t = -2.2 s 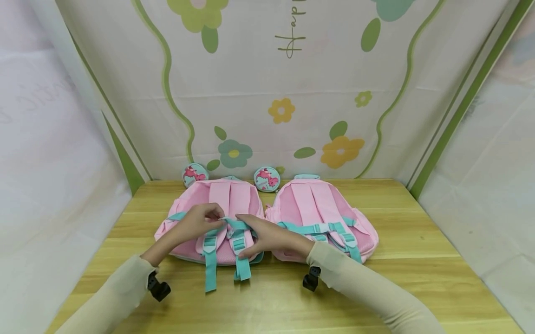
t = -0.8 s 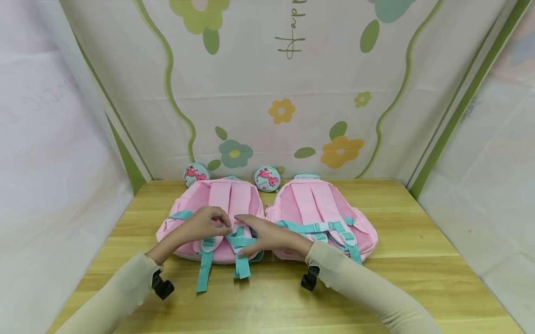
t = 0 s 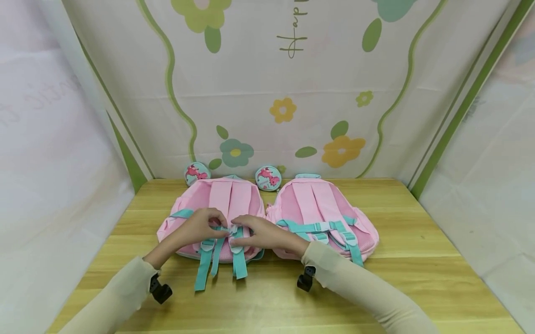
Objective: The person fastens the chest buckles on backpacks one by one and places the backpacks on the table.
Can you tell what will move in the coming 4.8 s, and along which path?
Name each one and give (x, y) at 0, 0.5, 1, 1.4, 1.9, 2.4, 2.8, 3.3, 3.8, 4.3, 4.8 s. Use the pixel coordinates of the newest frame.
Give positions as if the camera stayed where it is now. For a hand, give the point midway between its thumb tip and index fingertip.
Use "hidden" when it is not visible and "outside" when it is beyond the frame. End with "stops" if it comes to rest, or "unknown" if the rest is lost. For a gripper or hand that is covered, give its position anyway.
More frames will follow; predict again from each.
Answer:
left hand: (226, 234) (227, 233) (228, 227) (224, 228) (223, 228) (220, 226) (217, 226) (216, 223) stops

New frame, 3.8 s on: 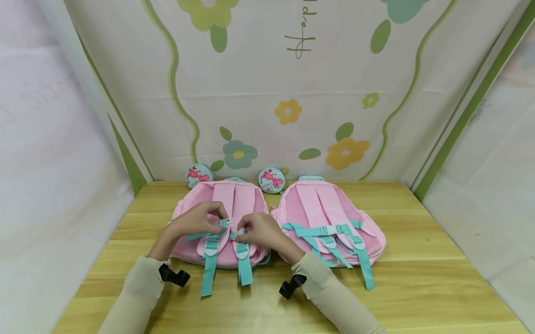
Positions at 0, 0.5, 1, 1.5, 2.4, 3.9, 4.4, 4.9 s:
left hand: (223, 228) (224, 225) (222, 224) (219, 223) (219, 223) (219, 217) (221, 220) (221, 222)
right hand: (235, 238) (234, 236) (233, 232) (226, 234) (226, 239) (235, 218) (235, 221) (235, 223)

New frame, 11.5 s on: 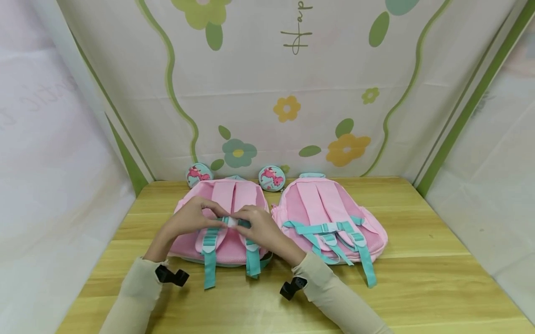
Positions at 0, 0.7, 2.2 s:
left hand: (226, 224) (220, 227) (219, 235)
right hand: (229, 223) (226, 230) (228, 237)

